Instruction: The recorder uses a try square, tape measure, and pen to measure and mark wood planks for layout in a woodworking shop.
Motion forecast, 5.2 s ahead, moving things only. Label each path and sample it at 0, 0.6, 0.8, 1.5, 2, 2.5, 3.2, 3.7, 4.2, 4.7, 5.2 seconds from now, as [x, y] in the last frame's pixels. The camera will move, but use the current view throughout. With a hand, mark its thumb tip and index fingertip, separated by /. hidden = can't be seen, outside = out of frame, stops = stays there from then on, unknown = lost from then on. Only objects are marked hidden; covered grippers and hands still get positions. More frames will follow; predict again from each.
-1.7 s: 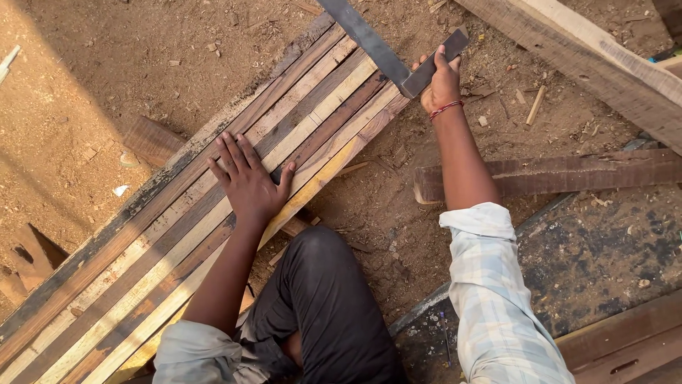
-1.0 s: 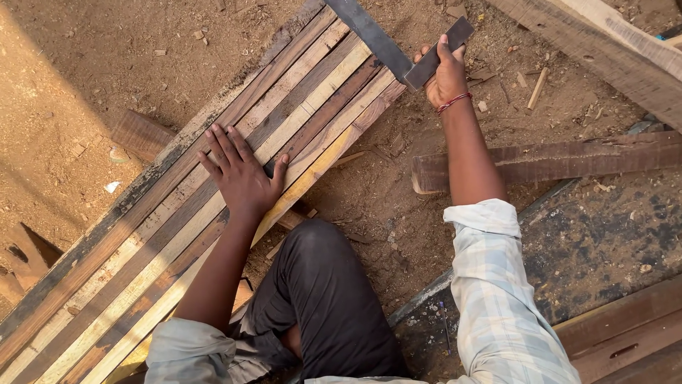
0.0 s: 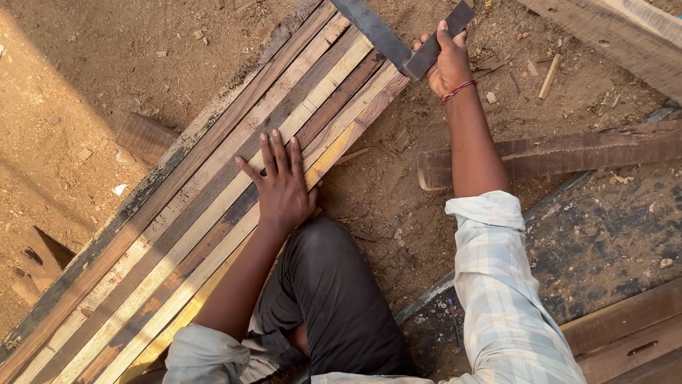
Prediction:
metal try square: [388, 44] [389, 44] [387, 43] [388, 39] [386, 42] [396, 52] [295, 147] [375, 157] [408, 238] [394, 256] [416, 247]
left hand: [320, 186]/[292, 138] [313, 187]/[294, 139] [312, 188]/[295, 139] [317, 191]/[296, 138] [318, 189]/[295, 138] [325, 191]/[283, 143] [224, 235]/[168, 224] [283, 215]/[258, 194] [300, 204]/[288, 196] [280, 200]/[261, 190] [257, 188]/[244, 182]
right hand: [443, 22]/[443, 20] [444, 22]/[444, 20] [443, 24]/[445, 22] [446, 22]/[450, 17] [443, 24]/[449, 18] [441, 55]/[465, 39] [316, 201]/[292, 207] [367, 212]/[344, 209] [401, 280]/[408, 267] [389, 263]/[391, 240] [418, 242]/[426, 231]

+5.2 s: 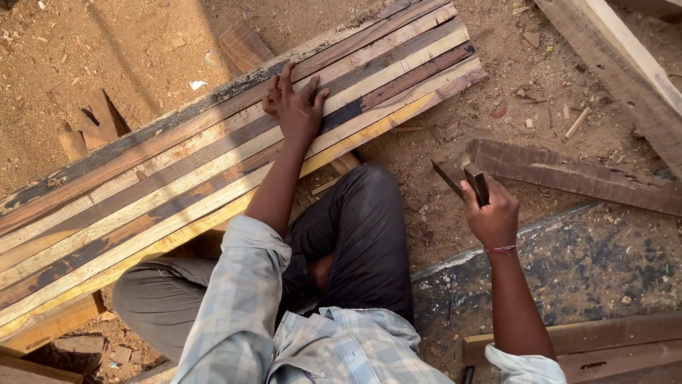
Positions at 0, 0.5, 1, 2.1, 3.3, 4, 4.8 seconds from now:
metal try square: [458, 189] [483, 187] [481, 183] [466, 171] [390, 50] [380, 40] [383, 37]
left hand: [327, 94]/[318, 84] [329, 94]/[318, 83] [326, 93]/[315, 82] [292, 86]/[267, 59] [297, 99]/[266, 70] stops
right hand: [464, 182]/[473, 177] [500, 158]/[510, 158] [501, 153]/[512, 154] [476, 153]/[479, 153] [370, 142]/[363, 106] [362, 127]/[351, 98] [368, 121]/[351, 97]

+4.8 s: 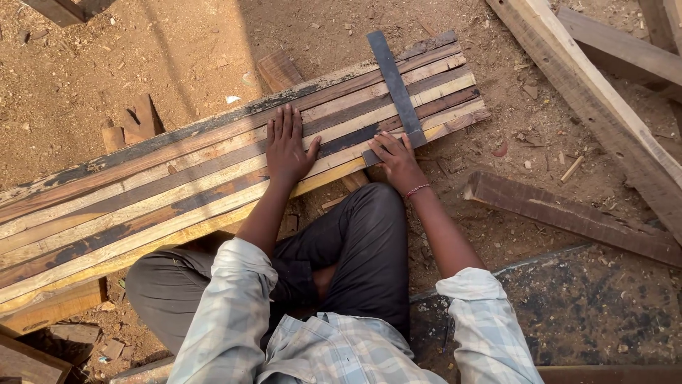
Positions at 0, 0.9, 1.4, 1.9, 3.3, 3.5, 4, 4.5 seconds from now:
metal try square: [401, 98] [454, 149] [454, 171] [414, 142] stops
blue and white ballpoint pen: [447, 331] [447, 331] [447, 331] [447, 331] hidden hidden hidden [594, 356]
left hand: [318, 136]/[294, 109] [319, 139]/[295, 111] [304, 154]/[272, 120] [120, 284]/[92, 286] [159, 379]/outside [119, 327]/[60, 351] [338, 203]/[319, 172] [390, 206]/[385, 187]
right hand: [381, 165]/[368, 142] [430, 212]/[423, 198] [436, 237]/[431, 221] [438, 252]/[439, 245] unknown

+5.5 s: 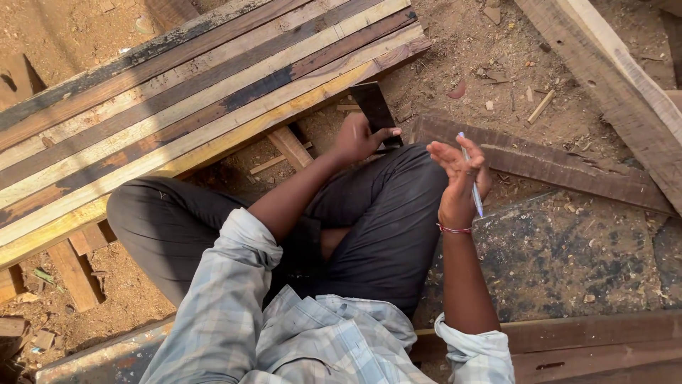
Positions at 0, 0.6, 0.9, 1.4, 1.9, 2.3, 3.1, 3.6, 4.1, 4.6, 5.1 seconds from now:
metal try square: [376, 113] [340, 41] [295, 31] [302, 45] [302, 55] [299, 54] [296, 52] [288, 41] [287, 40] [291, 38] [289, 45]
blue and white ballpoint pen: [472, 179] [392, 113] [347, 88] [371, 79] [382, 79] [380, 79] [356, 26] outside outside outside [320, 35]
left hand: [398, 133]/[387, 135] [345, 129]/[311, 64] [288, 118]/[291, 73] [292, 116]/[306, 85] [292, 121]/[303, 90] [292, 121]/[300, 87] [287, 121]/[298, 88] [287, 124]/[303, 100] [293, 133]/[311, 98] stops
right hand: [481, 160]/[458, 139] [359, 90]/[349, 91] [321, 71]/[316, 81] [341, 63]/[356, 50] [365, 44]/[370, 36] [371, 44]/[366, 36] [339, 12]/[336, 14] outside outside outside [302, 27]/[303, 33]

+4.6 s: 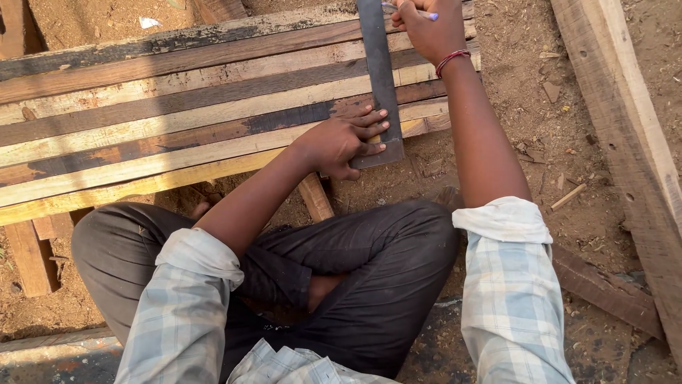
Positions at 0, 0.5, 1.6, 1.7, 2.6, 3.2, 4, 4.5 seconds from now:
metal try square: [382, 79] [377, 84] [387, 89] [387, 87] [395, 91] [396, 91] [392, 81] [387, 76]
blue and white ballpoint pen: [410, 10] [416, 91] [466, 123] [466, 122] [470, 122] [472, 122] [449, 45] [443, 86]
left hand: [353, 177]/[385, 149] [350, 178]/[380, 149] [363, 169]/[386, 138] [363, 169]/[387, 138] [367, 165]/[390, 137] [368, 162]/[389, 135] [362, 158]/[387, 135] [360, 156]/[384, 131]
right hand: outside/[396, 6] [407, 82]/[402, 85] [471, 110]/[459, 102] [471, 108]/[460, 100] [475, 108]/[465, 98] [479, 108]/[467, 98] [442, 27]/[429, 30] [419, 16]/[419, 27]

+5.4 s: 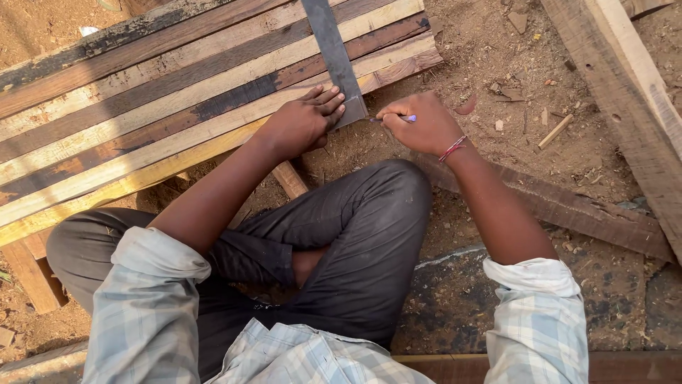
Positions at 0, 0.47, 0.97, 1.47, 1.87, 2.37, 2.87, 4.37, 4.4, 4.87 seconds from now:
metal try square: [336, 57] [295, 68] [216, 98] outside outside outside outside outside outside outside
blue and white ballpoint pen: [394, 118] [433, 140] [428, 156] [143, 311] outside outside outside outside outside outside
left hand: [322, 136]/[342, 104] [271, 146]/[285, 115] [216, 182]/[208, 141] [10, 364]/[1, 329] outside outside outside outside outside outside
right hand: [387, 112]/[379, 109] [428, 134]/[416, 121] [428, 153]/[415, 131] [113, 322]/[81, 279] outside outside outside outside outside outside

